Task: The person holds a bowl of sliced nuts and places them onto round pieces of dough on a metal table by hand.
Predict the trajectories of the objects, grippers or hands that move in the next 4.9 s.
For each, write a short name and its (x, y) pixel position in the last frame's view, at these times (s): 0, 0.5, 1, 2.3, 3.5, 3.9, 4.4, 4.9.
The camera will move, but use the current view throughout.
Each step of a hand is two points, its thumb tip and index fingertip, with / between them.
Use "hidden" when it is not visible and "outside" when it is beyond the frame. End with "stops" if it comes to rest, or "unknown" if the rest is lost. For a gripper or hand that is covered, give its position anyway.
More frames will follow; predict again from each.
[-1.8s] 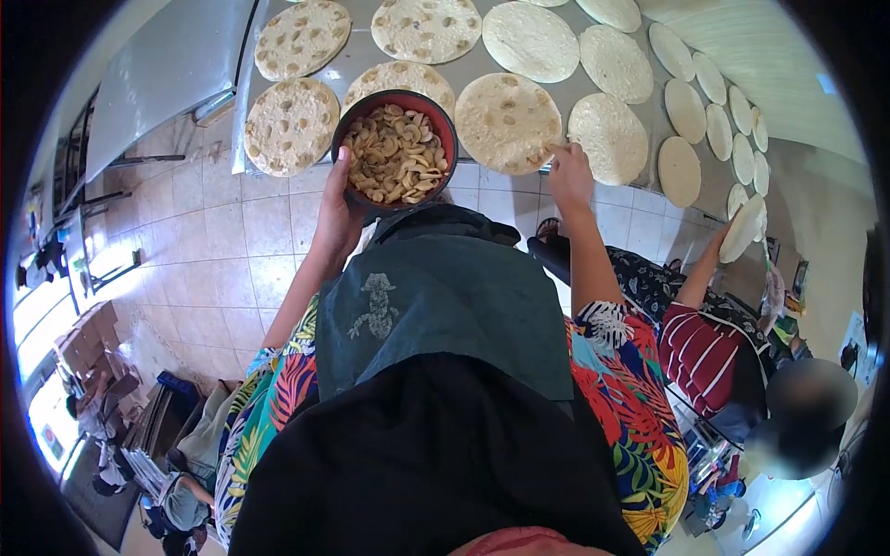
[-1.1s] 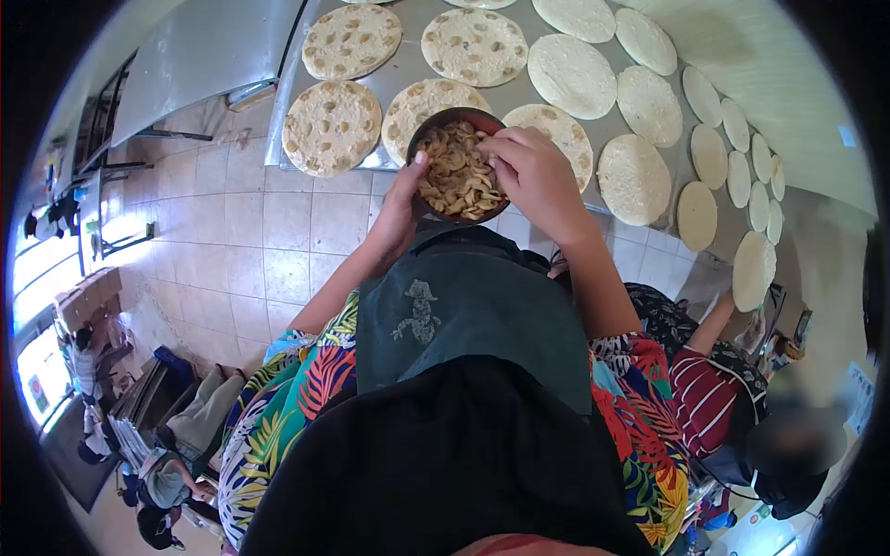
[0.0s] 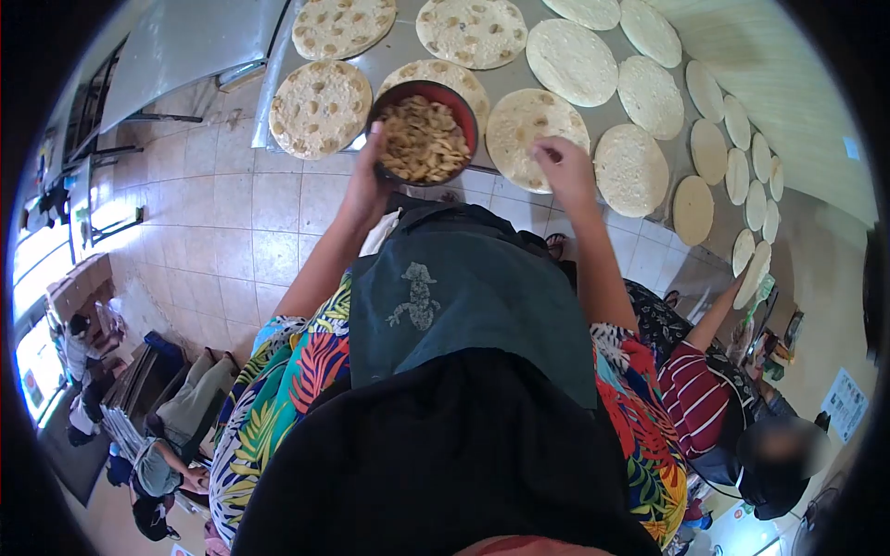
red and black bowl of slices: (421, 133) (429, 133) (455, 149) (453, 151) (361, 141) (369, 145) stops
left hand: (374, 124)/(404, 122) (379, 122)/(405, 120) (407, 133)/(437, 134) (410, 138)/(437, 144) (312, 148)/(338, 137) (320, 151)/(347, 142) stops
right hand: (536, 149)/(535, 145) (508, 163)/(512, 162) (453, 138)/(448, 126) (462, 137)/(453, 120) (514, 131)/(509, 126) (499, 133)/(494, 133) (497, 129)/(492, 125) (501, 123)/(496, 121)

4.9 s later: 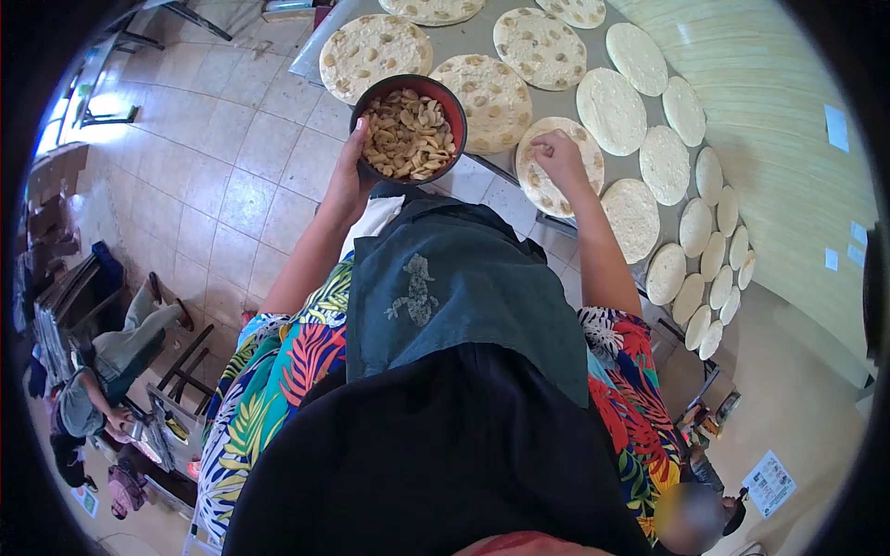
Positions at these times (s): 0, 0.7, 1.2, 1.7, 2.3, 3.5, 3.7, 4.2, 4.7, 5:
red and black bowl of slices: (409, 129) (408, 128) (409, 129) (408, 128) (413, 129) (466, 157) (469, 160) stops
left hand: (360, 119)/(384, 117) (359, 117)/(386, 116) (359, 119)/(384, 117) (359, 119)/(386, 117) (362, 117)/(385, 115) (433, 137)/(441, 140) (438, 140)/(450, 141) (437, 139)/(445, 141) (435, 138)/(443, 145) (439, 136)/(450, 139)
right hand: (537, 150)/(533, 146) (532, 153)/(535, 151) (546, 137)/(549, 137) (577, 131)/(570, 126) (566, 126)/(564, 120) (488, 169)/(482, 156) (533, 166)/(528, 157) (587, 176)/(589, 177) (583, 177)/(583, 178) (581, 172)/(582, 171)

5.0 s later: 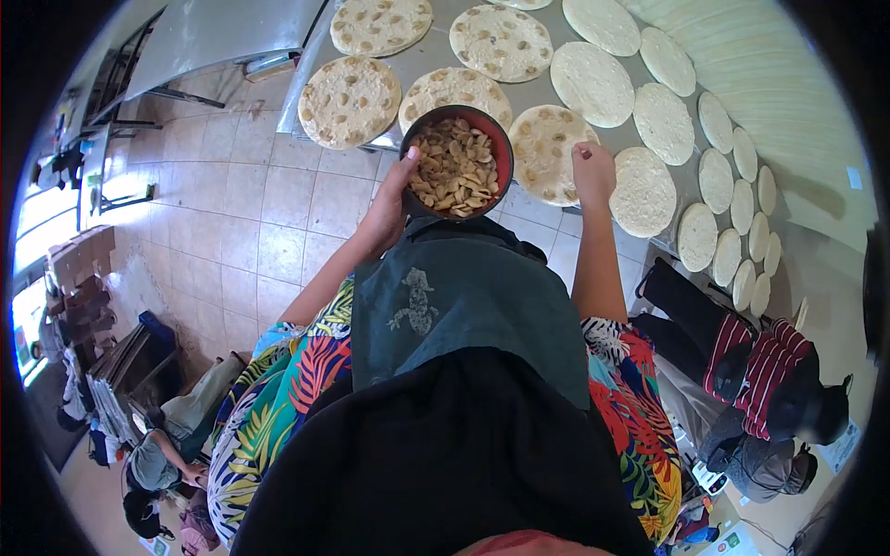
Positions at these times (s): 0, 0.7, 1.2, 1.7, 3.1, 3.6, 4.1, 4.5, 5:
red and black bowl of slices: (456, 163) (465, 168) (466, 166) (464, 160) (495, 133) (469, 128) (499, 164) (522, 134) (530, 158)
left hand: (410, 148)/(431, 149) (427, 154)/(443, 153) (424, 148)/(442, 152) (424, 141)/(442, 144) (449, 108)/(467, 123) (414, 98)/(447, 106) (461, 142)/(474, 139) (478, 104)/(504, 109) (474, 114)/(512, 128)
right hand: (577, 150)/(578, 149) (481, 157)/(476, 148) (522, 145)/(527, 139) (565, 171)/(564, 169) (463, 151)/(479, 128) (450, 136)/(446, 128) (497, 147)/(493, 136) (590, 114)/(576, 103) (511, 171)/(510, 153)

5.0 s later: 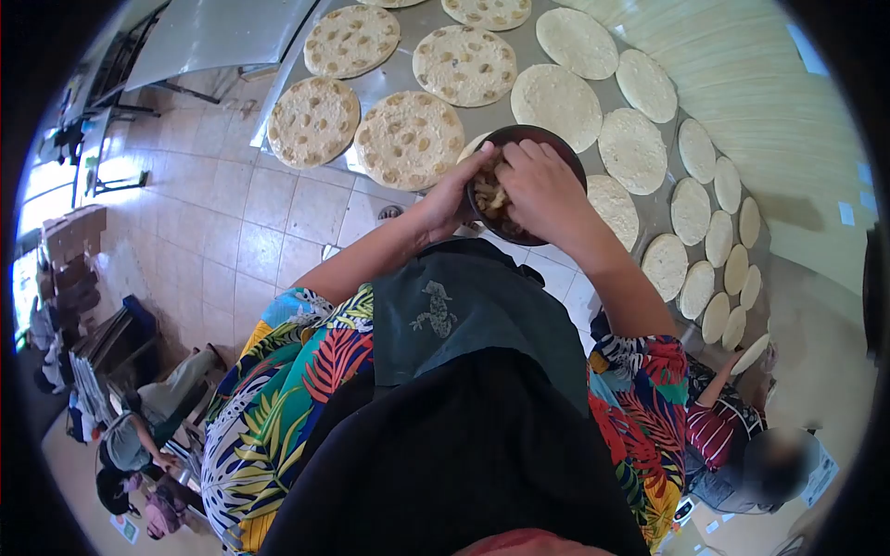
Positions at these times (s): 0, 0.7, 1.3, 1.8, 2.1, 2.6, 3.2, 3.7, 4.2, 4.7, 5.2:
red and black bowl of slices: (527, 185) (499, 155) (486, 147) (476, 154) (463, 158) (426, 166) stops
left hand: (484, 142)/(513, 158) (455, 125)/(483, 135) (449, 127)/(471, 138) (434, 138)/(456, 144) (414, 146)/(441, 152) (378, 161)/(407, 157) (380, 156)/(405, 157) (370, 167)/(397, 166) stops
right hand: (509, 195)/(510, 179) (513, 138)/(515, 133) (493, 149)/(491, 136) (506, 126)/(487, 122) (525, 104)/(509, 103) (571, 102)/(564, 98) (534, 126)/(532, 124) (534, 121)/(534, 121) (537, 131)/(536, 130) (554, 108)/(548, 105) (565, 97)/(559, 91)

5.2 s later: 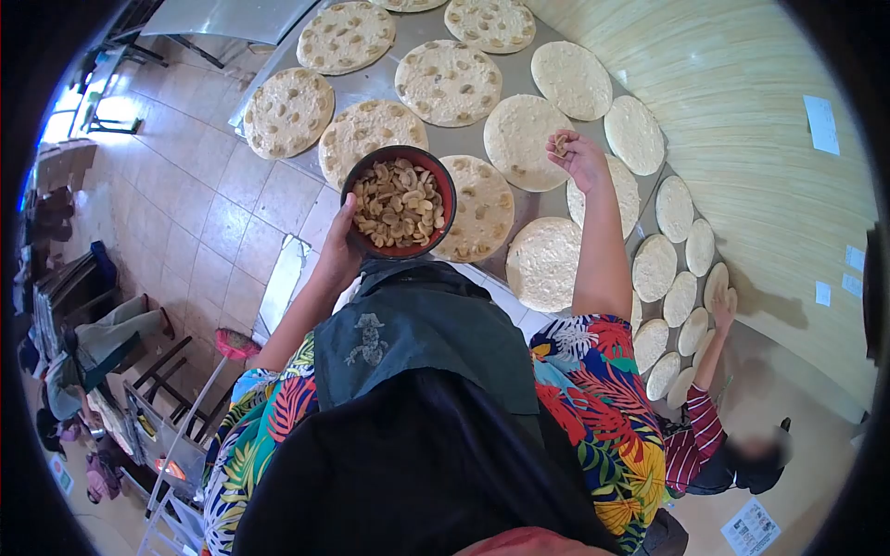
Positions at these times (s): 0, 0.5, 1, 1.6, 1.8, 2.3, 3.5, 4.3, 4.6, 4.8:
red and black bowl of slices: (399, 202) (406, 201) (399, 206) (387, 213) (384, 214) (389, 209) (383, 207) (375, 206) (376, 205) (382, 202)
left hand: (349, 194)/(378, 186) (355, 190)/(384, 184) (349, 195)/(379, 190) (335, 209)/(365, 199) (333, 211)/(364, 201) (337, 204)/(365, 195) (332, 203)/(361, 194) (324, 206)/(354, 198) (326, 204)/(357, 194) (330, 200)/(362, 190)
right hand: (561, 141)/(557, 133) (565, 148)/(560, 143) (529, 147)/(528, 146) (501, 145)/(505, 143) (510, 142)/(512, 138) (531, 125)/(529, 122) (542, 114)/(543, 107) (521, 105)/(520, 103) (523, 100)/(522, 97) (475, 98)/(474, 95)

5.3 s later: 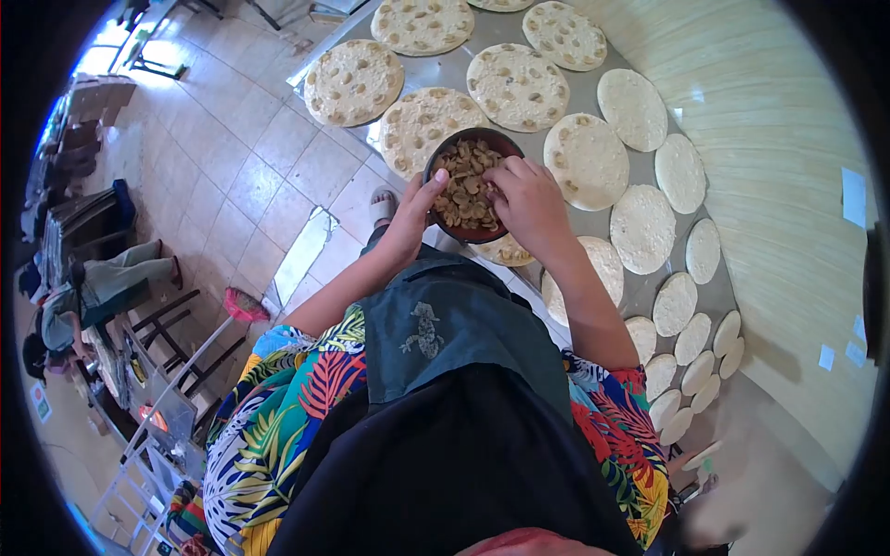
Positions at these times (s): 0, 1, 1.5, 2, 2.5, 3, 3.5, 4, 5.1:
red and black bowl of slices: (474, 185) (482, 190) (450, 188) (467, 187) (500, 195) (500, 196) (503, 203) (476, 196) (476, 200)
left hand: (438, 172)/(450, 171) (439, 172)/(456, 174) (409, 177)/(424, 177) (423, 175)/(439, 175) (463, 174)/(477, 181) (470, 178)/(472, 182) (466, 183)/(478, 187) (436, 178)/(454, 181) (440, 184)/(451, 183)
right hand: (496, 193)/(493, 179) (606, 132)/(604, 120) (604, 121)/(600, 110) (591, 117)/(588, 109) (512, 217)/(499, 196) (518, 208)/(512, 197) (587, 178)/(571, 174) (624, 140)/(623, 142) (622, 143)/(622, 142)

